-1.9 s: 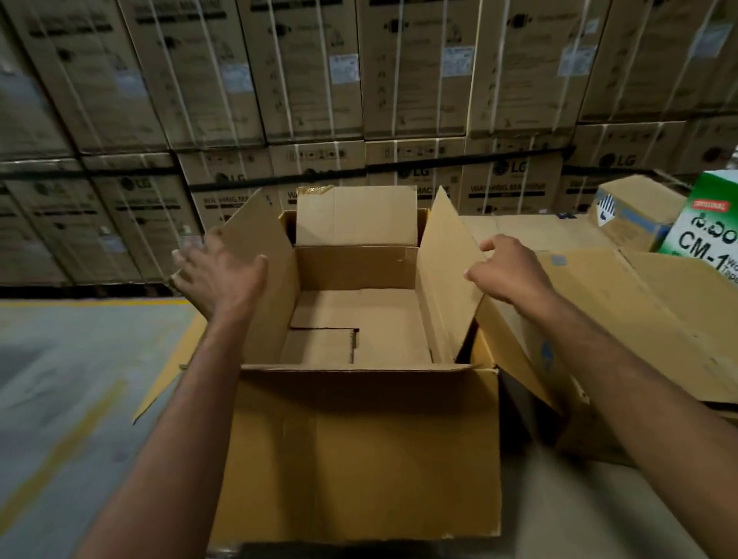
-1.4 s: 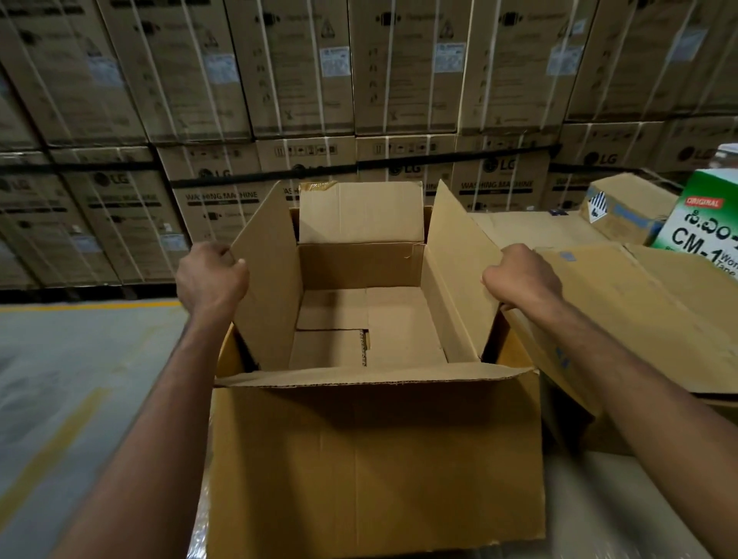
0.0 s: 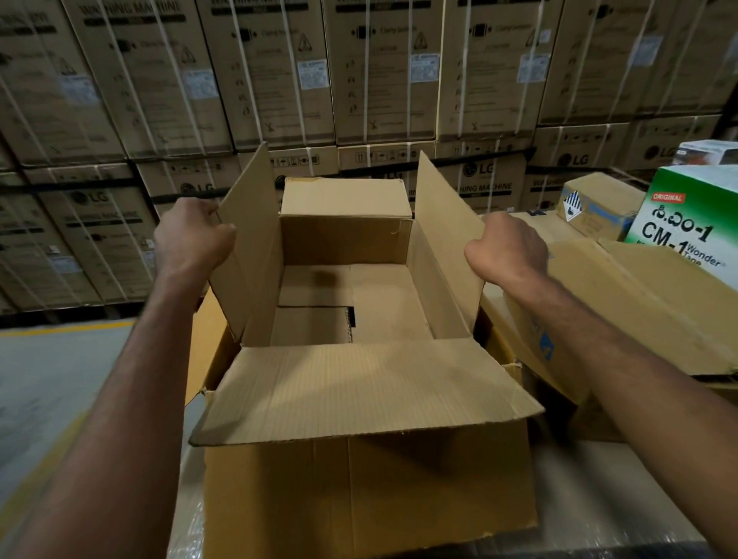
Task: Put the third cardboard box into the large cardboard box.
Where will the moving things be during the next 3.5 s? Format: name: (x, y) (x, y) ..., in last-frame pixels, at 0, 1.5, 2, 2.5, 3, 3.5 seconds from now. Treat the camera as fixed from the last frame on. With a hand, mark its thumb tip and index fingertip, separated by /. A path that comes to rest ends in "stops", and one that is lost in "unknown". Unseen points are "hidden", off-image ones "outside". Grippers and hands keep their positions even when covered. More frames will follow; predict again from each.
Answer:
left hand: (230, 225)/(221, 212) (227, 314)/(163, 284) (221, 324)/(223, 291) (220, 328)/(163, 304) (224, 319)/(168, 293) (228, 314)/(168, 297)
right hand: (480, 245)/(478, 239) (503, 294)/(495, 263) (488, 291)/(483, 269) (498, 298)/(516, 260) (489, 304)/(496, 305) (477, 293)/(491, 298)

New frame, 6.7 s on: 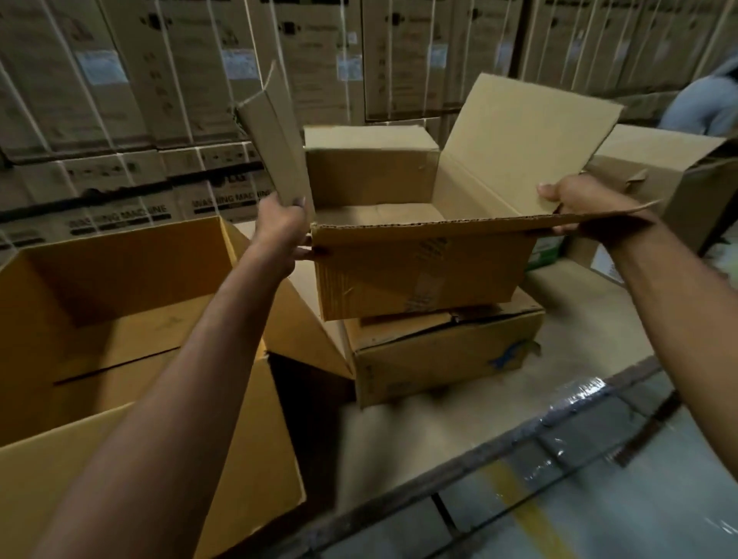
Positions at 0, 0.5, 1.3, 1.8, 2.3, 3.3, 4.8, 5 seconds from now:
small light-brown open cardboard box: hidden hidden (395, 212) (363, 175) (337, 158) (348, 189) (252, 232) (252, 232)
medium cardboard box with blue logo: (438, 343) (438, 343) (438, 343) (438, 343) (438, 343) (438, 343) (414, 237) (353, 198)

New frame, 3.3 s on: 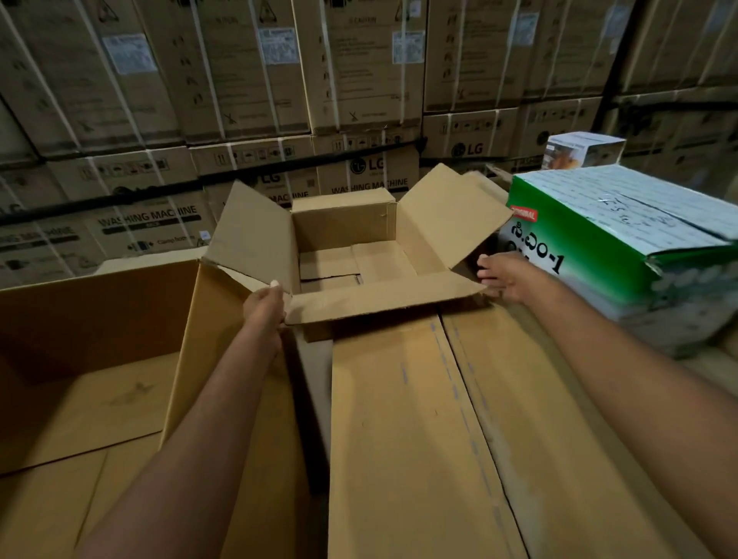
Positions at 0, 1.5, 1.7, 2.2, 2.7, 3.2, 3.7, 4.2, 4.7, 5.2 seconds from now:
small light-brown open cardboard box: (360, 263) (145, 381) stops
medium cardboard box with blue logo: (473, 432) (470, 316) (376, 259) (112, 248) (180, 332) (206, 391) (192, 394) (144, 410) (176, 395) (158, 399)

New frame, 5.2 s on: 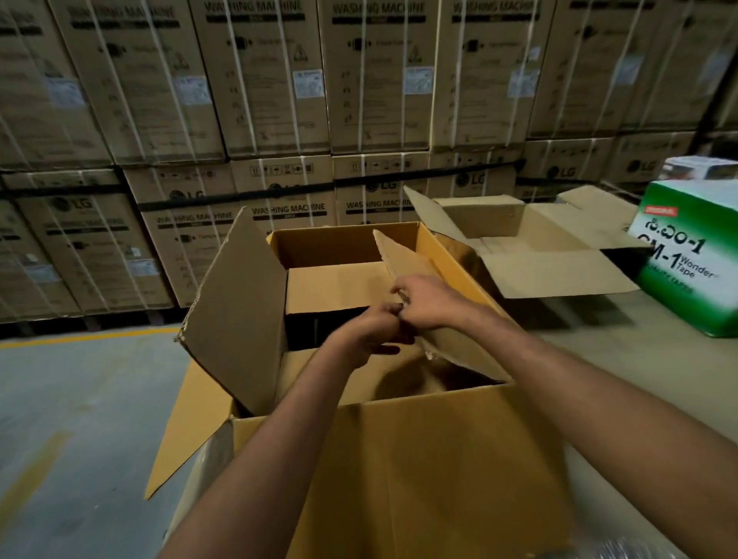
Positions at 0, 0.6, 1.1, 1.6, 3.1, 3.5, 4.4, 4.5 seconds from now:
medium cardboard box with blue logo: (352, 328) (375, 324) (371, 324) (375, 327) (368, 343) (362, 312) (363, 329) (363, 330)
left hand: (409, 330)/(418, 316) (517, 341)/(518, 303) (368, 348)/(354, 352) (332, 295)/(335, 299) (328, 319)/(326, 278) (311, 256)/(307, 218) (312, 257)/(303, 227) (311, 258)/(303, 228)
right hand: (402, 311)/(393, 288) (507, 299)/(508, 278) (413, 336)/(419, 339) (420, 280)/(434, 296) (373, 310)/(365, 280) (381, 247)/(374, 206) (390, 250)/(379, 219) (392, 251)/(381, 224)

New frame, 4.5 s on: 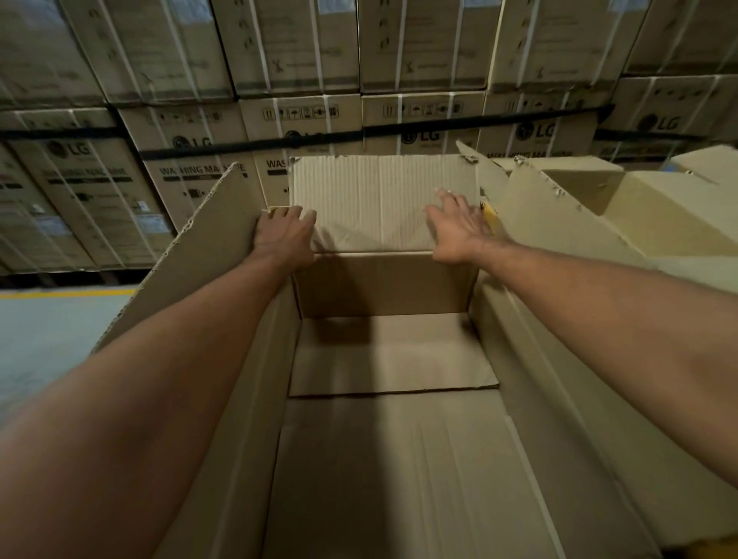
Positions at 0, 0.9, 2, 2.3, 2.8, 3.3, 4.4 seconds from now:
small light-brown open cardboard box: (652, 217) (652, 217) (652, 217) (652, 217) (652, 217) (652, 217) (667, 250)
medium cardboard box with blue logo: (392, 380) (397, 377) (388, 371) (387, 370) (396, 366) (362, 328) (362, 328)
left hand: (320, 256)/(310, 209) (257, 264)/(247, 227) (236, 237)/(231, 202) (313, 234)/(308, 205) (601, 191)/(558, 153) outside (650, 255)/(606, 240)
right hand: (443, 250)/(428, 206) (531, 268)/(544, 234) (557, 242)/(567, 220) (522, 231)/(523, 212) (650, 220)/(651, 194) outside (722, 301)/(736, 260)

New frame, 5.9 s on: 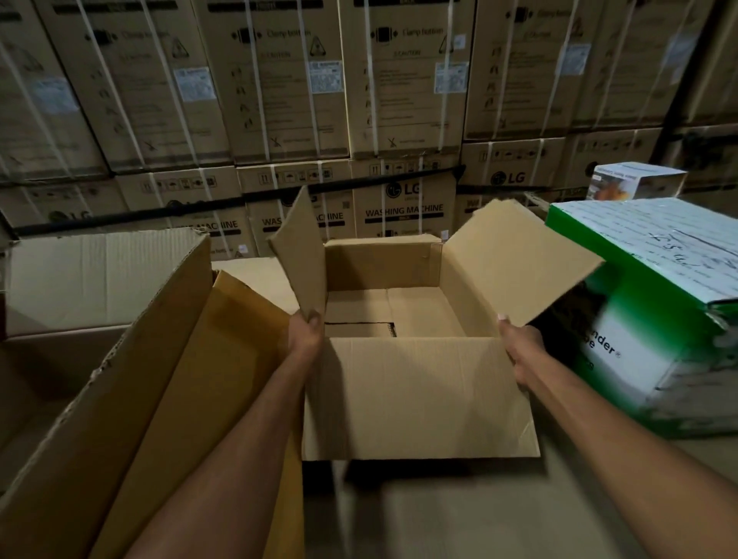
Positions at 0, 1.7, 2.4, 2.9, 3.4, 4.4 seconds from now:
small light-brown open cardboard box: (401, 328) outside outside outside outside outside
right hand: (503, 315)/(501, 335) outside outside outside/(27, 506) (1, 489)/outside (48, 484)/(86, 412)

